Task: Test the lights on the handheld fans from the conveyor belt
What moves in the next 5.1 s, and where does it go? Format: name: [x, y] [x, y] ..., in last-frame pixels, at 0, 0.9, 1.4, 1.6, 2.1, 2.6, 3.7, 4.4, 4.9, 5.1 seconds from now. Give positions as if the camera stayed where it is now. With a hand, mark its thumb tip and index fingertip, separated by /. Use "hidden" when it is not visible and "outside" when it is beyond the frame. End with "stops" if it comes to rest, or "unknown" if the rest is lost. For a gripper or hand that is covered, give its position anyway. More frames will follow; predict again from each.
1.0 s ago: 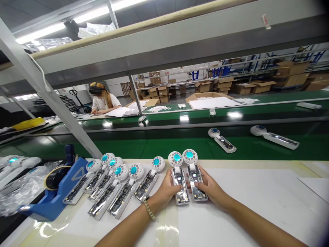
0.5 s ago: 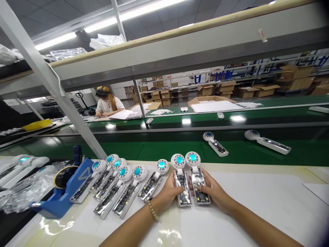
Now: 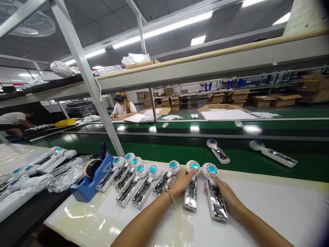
white handheld fan: [146, 185] [151, 181] [155, 178] stops
white handheld fan: [166, 178] [166, 178] [163, 173] [167, 169] stops
white handheld fan: [192, 185] [174, 168] [174, 168] [173, 169] [177, 175] stops
white handheld fan: [215, 192] [184, 182] [184, 181] [185, 181] [188, 177] stops
white handheld fan: [218, 151] [218, 151] [218, 151] [218, 151] [218, 151] [196, 140] [224, 185] [226, 184] stops
white handheld fan: [272, 153] [272, 153] [272, 153] [272, 153] [272, 153] [222, 144] [244, 189] stops
left hand: [195, 169]/[193, 177] [151, 198]/[146, 182] [170, 164]/[169, 156] [184, 157]/[179, 152] [181, 147]/[176, 153] [185, 141]/[183, 142] [226, 193]/[219, 181] [229, 193]/[220, 180] stops
right hand: [210, 175]/[206, 182] [183, 175]/[189, 161] [182, 175]/[189, 160] [185, 174]/[190, 160] [194, 161]/[194, 154] [218, 152]/[222, 152] [241, 190]/[237, 181] [241, 190]/[237, 180] stops

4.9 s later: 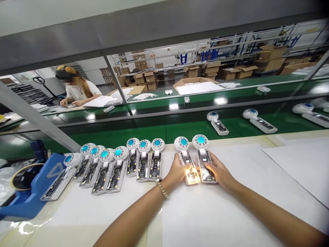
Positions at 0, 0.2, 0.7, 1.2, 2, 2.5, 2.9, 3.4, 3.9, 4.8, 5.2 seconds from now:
white handheld fan: [187, 161] [188, 161] [188, 161] [189, 162] [190, 162] [189, 162] [189, 164] [188, 175] [254, 149] [263, 150] [263, 150]
white handheld fan: [204, 159] [206, 159] [207, 158] [207, 158] [208, 159] [208, 159] [209, 163] [216, 175] [278, 150] [297, 151] [297, 151]
white handheld fan: [217, 123] [217, 123] [217, 123] [217, 123] [217, 123] [217, 123] [217, 123] [217, 123] [217, 123] [148, 128] [185, 125]
white handheld fan: [260, 121] [260, 121] [260, 121] [260, 121] [260, 121] [260, 121] [260, 121] [260, 121] [260, 121] [184, 121] [231, 127]
left hand: [194, 164]/[187, 155] [194, 164]/[187, 154] [193, 164]/[186, 154] [198, 170]/[190, 154] [198, 170]/[190, 155] [198, 170]/[190, 155] [193, 161]/[192, 156] [185, 152]/[191, 158] [254, 134]/[246, 134] [149, 128]/[149, 131] [185, 129]/[183, 127]
right hand: [203, 161]/[201, 151] [203, 160]/[201, 150] [203, 160]/[202, 149] [204, 164]/[201, 149] [204, 164]/[201, 149] [204, 163]/[201, 149] [207, 162]/[202, 154] [205, 156]/[199, 164] [260, 147]/[264, 144] [172, 135]/[175, 130] [202, 137]/[202, 135]

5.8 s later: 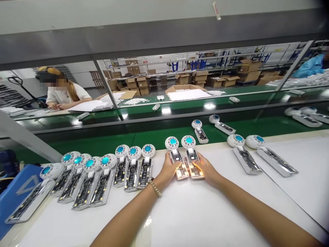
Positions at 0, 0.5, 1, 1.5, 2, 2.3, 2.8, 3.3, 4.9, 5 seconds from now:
white handheld fan: [177, 158] [180, 157] [181, 158] [182, 158] [183, 158] [183, 158] [182, 159] [208, 156] [210, 154] [210, 154]
white handheld fan: [192, 157] [193, 156] [194, 155] [195, 155] [195, 155] [195, 155] [195, 156] [223, 160] [231, 154] [231, 154]
white handheld fan: [200, 131] [200, 131] [200, 131] [200, 131] [200, 131] [200, 131] [200, 131] [200, 131] hidden [175, 177]
white handheld fan: [222, 125] [222, 125] [222, 125] [222, 125] [222, 125] [222, 125] [222, 125] [222, 125] [190, 155] [192, 158]
left hand: [182, 161]/[175, 152] [184, 162]/[177, 153] [185, 163]/[178, 153] [187, 165]/[178, 154] [187, 165]/[179, 153] [187, 165]/[179, 153] [187, 165]/[179, 153] [208, 141]/[208, 145] unknown
right hand: [191, 160]/[189, 152] [192, 159]/[189, 151] [192, 159]/[190, 150] [192, 162]/[190, 151] [193, 162]/[190, 151] [193, 162]/[190, 150] [193, 162]/[190, 151] [212, 145]/[210, 151] [185, 156]/[186, 153] [187, 161]/[190, 152]

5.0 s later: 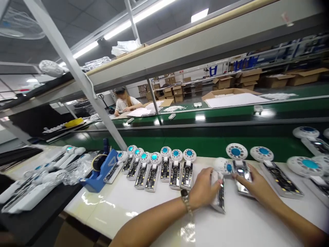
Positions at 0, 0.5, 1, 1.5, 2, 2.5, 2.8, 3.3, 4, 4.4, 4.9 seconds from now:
white handheld fan: [115, 167] [117, 165] [126, 158] [141, 141] [130, 135] [130, 135] [130, 135] [130, 135] [130, 135] hidden hidden
white handheld fan: [128, 160] [128, 160] [137, 154] [148, 138] [136, 133] [136, 133] [136, 133] [136, 133] [136, 133] hidden hidden
white handheld fan: [135, 164] [135, 164] [135, 164] [154, 143] [142, 135] [142, 135] [142, 135] [142, 135] [142, 135] hidden hidden
white handheld fan: [142, 170] [142, 170] [142, 170] [152, 152] [144, 141] [148, 141] [151, 134] stops
white handheld fan: [153, 172] [153, 172] [153, 172] [153, 172] [157, 159] [169, 150] [169, 152] [201, 136] [186, 140] stops
white handheld fan: [165, 164] [165, 164] [169, 164] [166, 140] [157, 132] stops
white handheld fan: [175, 169] [175, 169] [178, 170] [174, 142] [164, 133] stops
white handheld fan: [188, 169] [188, 169] [196, 169] [191, 148] [183, 142] [182, 138] [180, 136] stops
white handheld fan: [220, 184] [212, 182] [212, 182] [212, 182] [212, 182] [212, 182] [212, 182] [212, 182] [210, 174] [173, 158] [173, 159]
white handheld fan: [314, 140] [314, 140] [314, 140] [314, 140] [314, 140] [314, 140] [314, 140] [314, 140] [210, 133] [201, 155] [196, 156]
left hand: [220, 180]/[216, 170] [124, 172]/[120, 164] [142, 171]/[139, 158] [154, 143]/[150, 141] [154, 169]/[155, 153] [164, 159]/[163, 151] [166, 159]/[165, 153] [209, 147]/[205, 144] [211, 191]/[205, 175] [177, 160]/[174, 156] [176, 161]/[174, 155]
right hand: [234, 171]/[237, 163] [171, 194]/[170, 169] [166, 192]/[170, 170] [166, 154]/[171, 144] [178, 155]/[178, 142] [187, 145]/[189, 146] [209, 152]/[207, 150] [241, 139]/[243, 144] [204, 137]/[204, 139] [202, 156]/[202, 150] [197, 159]/[197, 153]

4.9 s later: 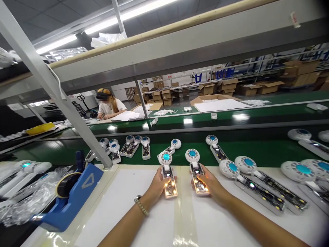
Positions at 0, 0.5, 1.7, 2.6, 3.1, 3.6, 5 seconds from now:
white handheld fan: [168, 174] [168, 174] [170, 174] [171, 181] [166, 149] [107, 147] [107, 147]
white handheld fan: [250, 185] [250, 185] [250, 185] [250, 185] [250, 185] [249, 195] [196, 178]
white handheld fan: [197, 172] [199, 172] [200, 172] [204, 183] [121, 147] stops
white handheld fan: [216, 148] [216, 148] [216, 148] [216, 148] [216, 148] hidden [172, 178]
left hand: [172, 176]/[168, 168] [172, 176]/[167, 168] [172, 181]/[168, 168] [168, 172]/[171, 173] [170, 143]/[167, 145] unknown
right hand: [196, 173]/[194, 164] [196, 173]/[194, 164] [195, 176]/[195, 164] [199, 172]/[193, 174] [206, 150]/[205, 146] [239, 197]/[241, 189] [193, 179]/[192, 168]

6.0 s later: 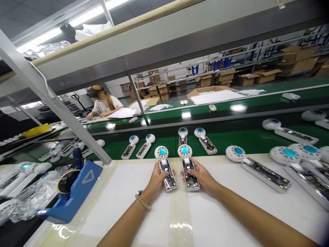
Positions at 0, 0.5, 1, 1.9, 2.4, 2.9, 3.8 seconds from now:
white handheld fan: [189, 168] [189, 168] [188, 169] [189, 168] [184, 138] [173, 135] [173, 135]
white handheld fan: [166, 169] [166, 169] [167, 169] [166, 168] [146, 143] [138, 144] [138, 144]
white handheld fan: [182, 137] [182, 137] [182, 137] [182, 137] [182, 137] [147, 142] [173, 162]
white handheld fan: [205, 141] [205, 141] [205, 141] [205, 141] [205, 141] [159, 144] [188, 159]
left hand: [171, 171]/[166, 162] [171, 173]/[166, 162] [172, 173]/[166, 163] [170, 171]/[166, 162] [152, 131]/[151, 135] [145, 140]/[144, 143] [178, 164]/[175, 156]
right hand: [186, 169]/[187, 158] [187, 172]/[187, 158] [186, 172]/[187, 158] [189, 171]/[187, 159] [182, 131]/[185, 128] [156, 145]/[159, 144] [188, 158]/[190, 149]

